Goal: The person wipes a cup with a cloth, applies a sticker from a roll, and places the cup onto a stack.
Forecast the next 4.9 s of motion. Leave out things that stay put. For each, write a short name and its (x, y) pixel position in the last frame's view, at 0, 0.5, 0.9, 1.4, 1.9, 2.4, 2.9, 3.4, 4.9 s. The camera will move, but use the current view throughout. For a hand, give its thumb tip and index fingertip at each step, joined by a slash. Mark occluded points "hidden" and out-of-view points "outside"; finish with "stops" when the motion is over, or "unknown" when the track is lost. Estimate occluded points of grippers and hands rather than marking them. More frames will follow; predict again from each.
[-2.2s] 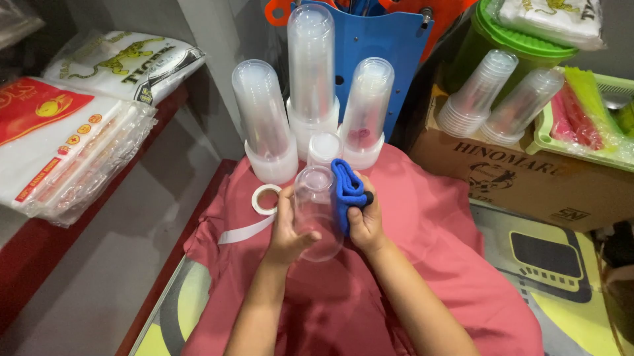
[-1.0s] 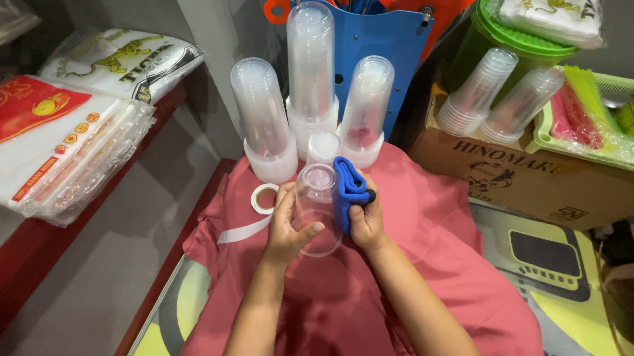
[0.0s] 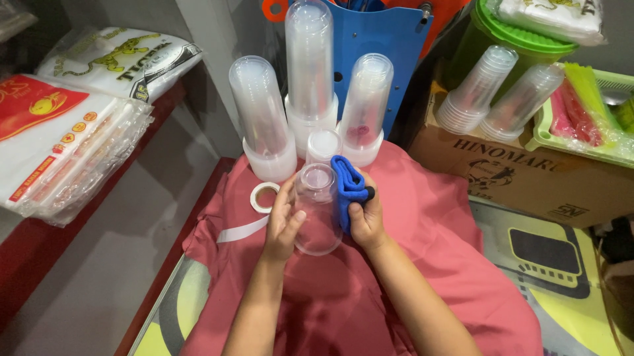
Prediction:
clear plastic cup: (317, 209) (313, 209) (253, 206) (261, 196) (274, 196) (280, 190) (286, 184) (283, 190) (278, 200)
blue and gray cloth: (348, 189) (348, 191) (346, 197) (327, 203) (334, 219) (343, 204) (346, 217) (344, 214) (361, 201)
left hand: (302, 215)/(299, 174) (321, 231)/(297, 183) (221, 232)/(236, 186) (262, 230)/(254, 180) (280, 228)/(268, 178) (315, 244)/(281, 174) (303, 258)/(286, 171) (303, 265)/(285, 171) (307, 239)/(282, 176)
right hand: (349, 200)/(352, 162) (353, 204)/(356, 164) (347, 210)/(356, 180) (320, 217)/(329, 191) (323, 238)/(339, 206) (333, 210)/(349, 191) (336, 242)/(353, 206) (342, 241)/(349, 201) (355, 202)/(371, 191)

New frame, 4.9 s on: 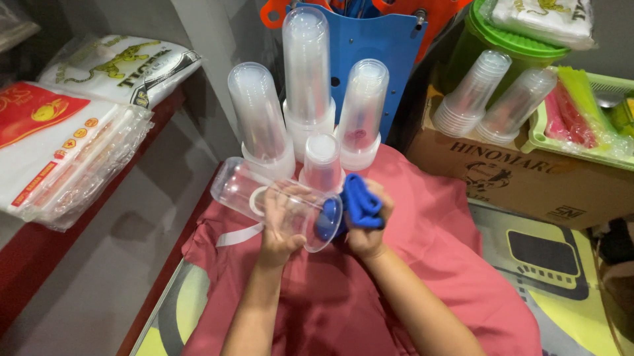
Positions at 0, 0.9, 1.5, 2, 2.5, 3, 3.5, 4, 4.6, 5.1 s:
clear plastic cup: (277, 203) (304, 215) (319, 205) (320, 203) (318, 193) (340, 214) (329, 209) (332, 198) (324, 196) (324, 196)
blue and gray cloth: (361, 204) (350, 202) (394, 197) (345, 231) (340, 239) (380, 188) (379, 204) stops
white sticker roll: (263, 201) (263, 201) (263, 201) (263, 201) (263, 201) (263, 201) (263, 197) (265, 194) (264, 193) (251, 191)
left hand: (307, 241)/(282, 179) (336, 239)/(309, 186) (340, 249)/(317, 184) (311, 240)/(320, 191) (309, 225)/(311, 179) (342, 236)/(327, 195) (299, 196)/(291, 193) (281, 208)/(280, 195) (276, 206)/(270, 195) (264, 200)/(249, 188)
right hand: (355, 205)/(370, 193) (353, 185)/(369, 163) (400, 196)/(423, 172) (340, 246)/(337, 223) (347, 253)/(330, 234) (372, 209)/(373, 181) (334, 236)/(373, 186) (325, 223)/(361, 178) (290, 245)/(275, 233) (266, 202)/(262, 182)

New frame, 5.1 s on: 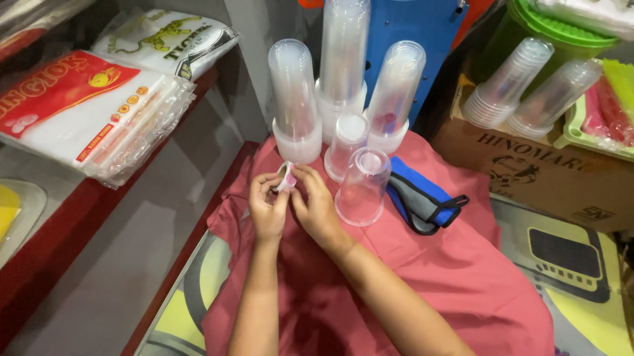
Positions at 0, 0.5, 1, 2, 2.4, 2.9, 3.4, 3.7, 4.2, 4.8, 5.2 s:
clear plastic cup: (363, 187) (363, 187) (363, 187) (363, 187) (363, 187) (363, 187) (377, 207) (390, 205) (345, 166) (345, 172) (347, 171)
white sticker roll: (283, 178) (281, 181) (278, 182) (281, 177) (283, 178) (281, 186) (294, 193) stops
round pink sticker: (291, 181) (291, 184) (286, 183) hidden hidden (351, 229) (412, 188) (461, 155) (398, 166) (360, 191) (362, 187)
left hand: (290, 187)/(276, 175) (283, 182)/(280, 174) (285, 187)/(280, 176) (286, 195)/(289, 181) (288, 192)/(288, 181) (294, 205)/(292, 199) (373, 230)/(344, 195) (348, 229)/(276, 199) (357, 184)/(300, 141) (340, 204)/(315, 150) (342, 199)/(322, 148)
right hand: (293, 190)/(290, 170) (289, 185)/(287, 169) (295, 178)/(288, 171) (303, 174)/(294, 164) (298, 186)/(298, 170) (354, 240)/(351, 232) (360, 213)/(417, 153) (449, 198)/(463, 165) (401, 189)/(415, 171) (373, 196)/(383, 183) (370, 191)/(383, 179)

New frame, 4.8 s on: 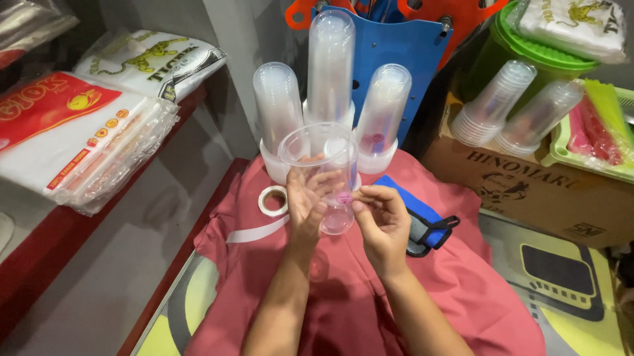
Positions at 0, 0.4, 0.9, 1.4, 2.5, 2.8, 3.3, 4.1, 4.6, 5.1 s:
clear plastic cup: (325, 178) (329, 178) (330, 177) (331, 177) (339, 178) (340, 181) (349, 190) (350, 191) (332, 185) (336, 199)
round pink sticker: (344, 198) (345, 194) (344, 191) (343, 188) (352, 186) (350, 191) (350, 196) (350, 204) (335, 195) (336, 194)
left hand: (324, 210)/(301, 158) (326, 206)/(308, 157) (328, 205)/(308, 154) (331, 209)/(310, 156) (346, 209)/(317, 160) (336, 207)/(323, 159) (317, 203)/(338, 161) (320, 204)/(335, 165) (304, 203)/(317, 158) (311, 208)/(322, 168)
right hand: (356, 203)/(366, 189) (354, 197)/(365, 186) (352, 193)/(361, 188) (352, 191)/(358, 189) (353, 185)/(364, 182) (352, 197)/(368, 199) (361, 190)/(361, 158) (353, 193)/(366, 136) (333, 238)/(358, 185) (350, 267)/(367, 199)

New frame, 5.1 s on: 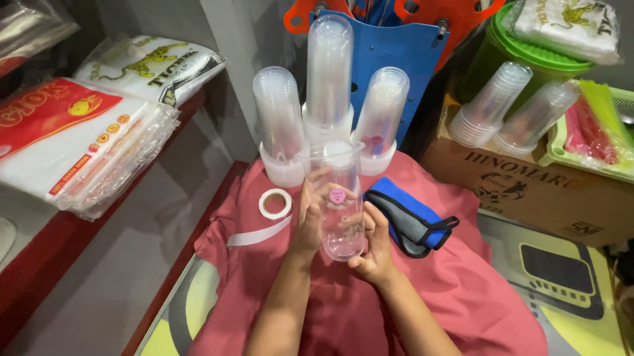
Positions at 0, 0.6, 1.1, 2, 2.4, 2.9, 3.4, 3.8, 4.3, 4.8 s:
clear plastic cup: (338, 201) (340, 202) (361, 172) (487, 83) (421, 53) (396, 97) (397, 102) (398, 103) (399, 104) (398, 108)
round pink sticker: (338, 196) (336, 199) (352, 178) (438, 108) (409, 86) (386, 125) (387, 130) (390, 131) (391, 132) (391, 137)
left hand: (313, 210)/(323, 169) (312, 216)/(331, 167) (333, 226)/(320, 161) (316, 190)/(306, 181) (309, 189)/(304, 184) stops
right hand: (352, 269)/(368, 200) (356, 272)/(377, 201) (379, 232)/(405, 199) (540, 99)/(584, 69) (422, 10)/(434, 15) (386, 74)/(403, 55) (390, 80)/(403, 61) (392, 80)/(402, 62) (393, 81)/(401, 63) (392, 90)/(401, 71)

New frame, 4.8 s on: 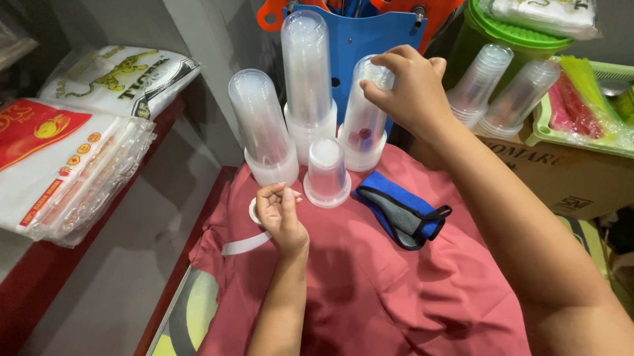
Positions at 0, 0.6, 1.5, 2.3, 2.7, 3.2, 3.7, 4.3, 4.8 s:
clear plastic cup: (369, 103) (369, 104) (343, 107) stops
round pink sticker: (365, 133) (363, 134) (342, 138) stops
clear plastic cup: (260, 117) (260, 117) (260, 117) (260, 117) (260, 117) (260, 117) (260, 117) (259, 110) (285, 48)
left hand: (285, 192)/(283, 187) (285, 191)/(284, 187) (254, 185)/(256, 186) (277, 171)/(267, 167) (268, 151)/(217, 129) (271, 175)/(230, 135) (281, 167)/(250, 135) (282, 173)/(255, 139) (283, 174)/(249, 135)
right hand: (363, 83)/(371, 63) (362, 85)/(370, 66) (320, 185)/(334, 161) (301, 192)/(328, 149) (298, 195)/(321, 150) (307, 186)/(328, 152) (239, 112)/(255, 57) (242, 104)/(247, 54) (317, 1)/outside

